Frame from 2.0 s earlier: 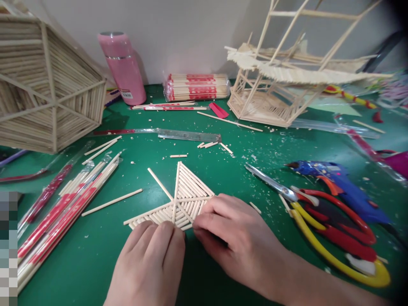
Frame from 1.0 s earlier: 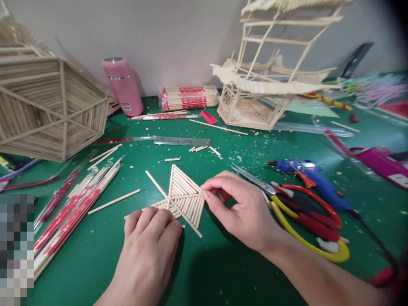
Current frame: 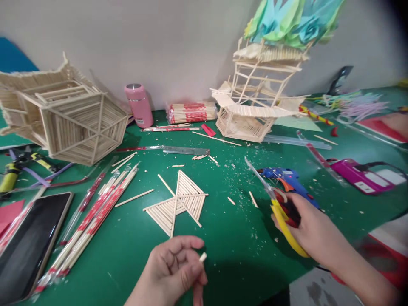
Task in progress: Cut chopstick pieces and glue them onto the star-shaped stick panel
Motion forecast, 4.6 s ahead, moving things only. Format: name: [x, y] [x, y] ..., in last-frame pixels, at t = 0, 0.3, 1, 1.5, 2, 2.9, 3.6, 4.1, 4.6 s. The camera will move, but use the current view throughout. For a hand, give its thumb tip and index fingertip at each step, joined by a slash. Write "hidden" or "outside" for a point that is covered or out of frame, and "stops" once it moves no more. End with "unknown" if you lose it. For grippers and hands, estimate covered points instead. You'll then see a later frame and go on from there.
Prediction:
scissors with red and yellow handles: [278, 204] [260, 230] [233, 246] [233, 251] [231, 252] [230, 255] [226, 257] [229, 247] [218, 234]
short chopstick piece: [203, 258] [200, 232] [192, 227] [191, 230] [190, 231] [187, 229] [188, 229] [188, 228] [182, 221]
left hand: [205, 262]/[205, 253] [205, 232]/[209, 237] [191, 228]/[195, 231] [190, 231]/[195, 238] stops
right hand: [271, 214]/[272, 199] [251, 241]/[249, 214] [242, 270]/[234, 233] [239, 275]/[230, 234] [240, 277]/[232, 245] [243, 284]/[226, 247] [232, 282]/[220, 248] [232, 267]/[224, 240] [219, 255]/[217, 219]

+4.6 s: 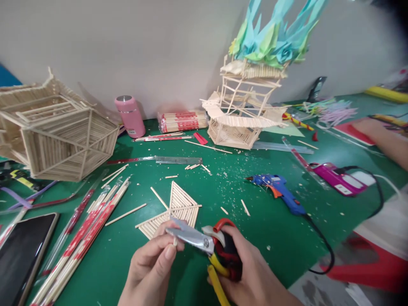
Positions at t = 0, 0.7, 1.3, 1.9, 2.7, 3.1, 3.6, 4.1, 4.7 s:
scissors with red and yellow handles: [213, 249] [206, 240] [206, 241] [224, 240] [220, 253] [220, 254] [219, 254] [221, 258] [226, 269]
short chopstick piece: [175, 242] [189, 225] [197, 230] [179, 229] [180, 237] [180, 238] [180, 238] [180, 240] [184, 249]
left hand: [177, 247]/[182, 249] [192, 231]/[191, 224] [200, 236]/[203, 231] [178, 229]/[185, 233] [179, 240]/[183, 239] [179, 242]/[183, 246] [179, 242]/[183, 242] [181, 243]/[186, 251] [183, 252]/[191, 260]
right hand: [215, 272]/[211, 233] [219, 268]/[223, 232] [223, 265]/[214, 231] [223, 264]/[221, 232] [226, 284]/[225, 256] [226, 286]/[224, 258] [223, 281]/[224, 258] [228, 289]/[227, 264] [239, 296]/[229, 275]

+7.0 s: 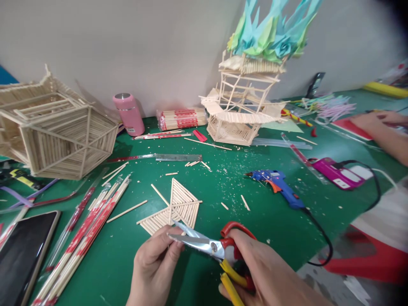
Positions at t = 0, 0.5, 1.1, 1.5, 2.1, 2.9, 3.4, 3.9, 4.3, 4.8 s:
scissors with red and yellow handles: [224, 252] [222, 253] [221, 251] [221, 251] [222, 252] [224, 260] [225, 264] [226, 249] [221, 251] [223, 257]
left hand: [183, 240]/[189, 242] [181, 239]/[187, 242] [180, 239]/[187, 242] [181, 239]/[189, 241] [181, 240]/[189, 245] [182, 244]/[190, 246] [182, 245]/[191, 246] [185, 243]/[192, 243] [182, 236]/[185, 233] [181, 241]/[187, 240]

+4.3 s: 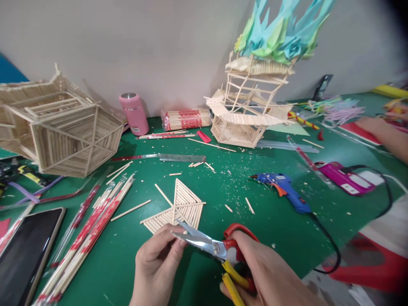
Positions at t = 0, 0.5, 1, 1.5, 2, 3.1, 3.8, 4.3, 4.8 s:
scissors with red and yellow handles: [226, 255] [226, 260] [226, 266] [232, 236] [234, 259] [246, 212] [256, 204] stops
short chopstick piece: [185, 234] [186, 238] [186, 240] [188, 237] [191, 243] [199, 245] [212, 256] [209, 264] [186, 253]
left hand: [186, 238]/[190, 235] [185, 243]/[191, 242] [185, 244]/[193, 250] [188, 243]/[195, 240] [191, 244]/[197, 257] [195, 251]/[203, 251] [208, 264]/[216, 255] [199, 266]/[208, 260] [180, 258]/[191, 251]
right hand: [229, 274]/[235, 259] [232, 280]/[234, 266] [237, 290]/[229, 268] [228, 254]/[232, 245] [240, 280]/[243, 266] [241, 218]/[250, 215] [264, 199]/[262, 190] unknown

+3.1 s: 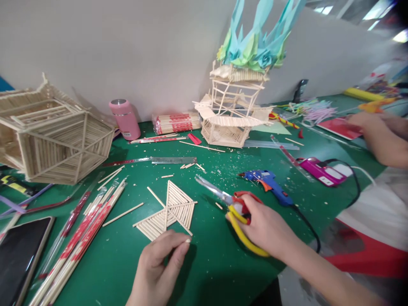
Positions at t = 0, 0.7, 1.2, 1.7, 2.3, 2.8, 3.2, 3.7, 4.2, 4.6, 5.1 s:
scissors with red and yellow handles: [235, 208] [244, 200] stops
blue hot glue gun: [267, 180] [267, 180] hidden hidden [201, 218] [197, 218] [199, 214] [194, 214] [196, 214] [198, 214] [203, 213]
short chopstick piece: [189, 241] [202, 250] [200, 259] [178, 251] stops
left hand: [186, 247]/[193, 246] [198, 258]/[205, 249] [190, 261]/[199, 255] [172, 256]/[183, 248] [166, 256]/[171, 247] [167, 258]/[172, 250] [164, 256]/[172, 250] [165, 256]/[172, 250] [164, 257]/[171, 251] [164, 254]/[172, 248] [165, 254]/[172, 248]
right hand: [230, 213]/[238, 211] [249, 194]/[248, 186] unknown

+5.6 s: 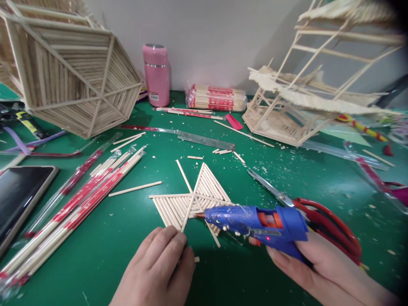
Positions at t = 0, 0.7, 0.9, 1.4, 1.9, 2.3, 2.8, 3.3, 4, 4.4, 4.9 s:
blue hot glue gun: [265, 224] [255, 228] [259, 228] [256, 227] [261, 227] [263, 227] [265, 229] [256, 227] [269, 229] [267, 229] [270, 237]
right hand: [272, 255]/[255, 224] [262, 255]/[239, 220] [264, 256]/[241, 220] [250, 241]/[232, 216] [268, 255]/[246, 221] [270, 256]/[247, 223] [261, 246]/[241, 226] [266, 261]/[262, 261] [275, 257]/[253, 219] [273, 261]/[254, 231] [277, 269]/[256, 230]

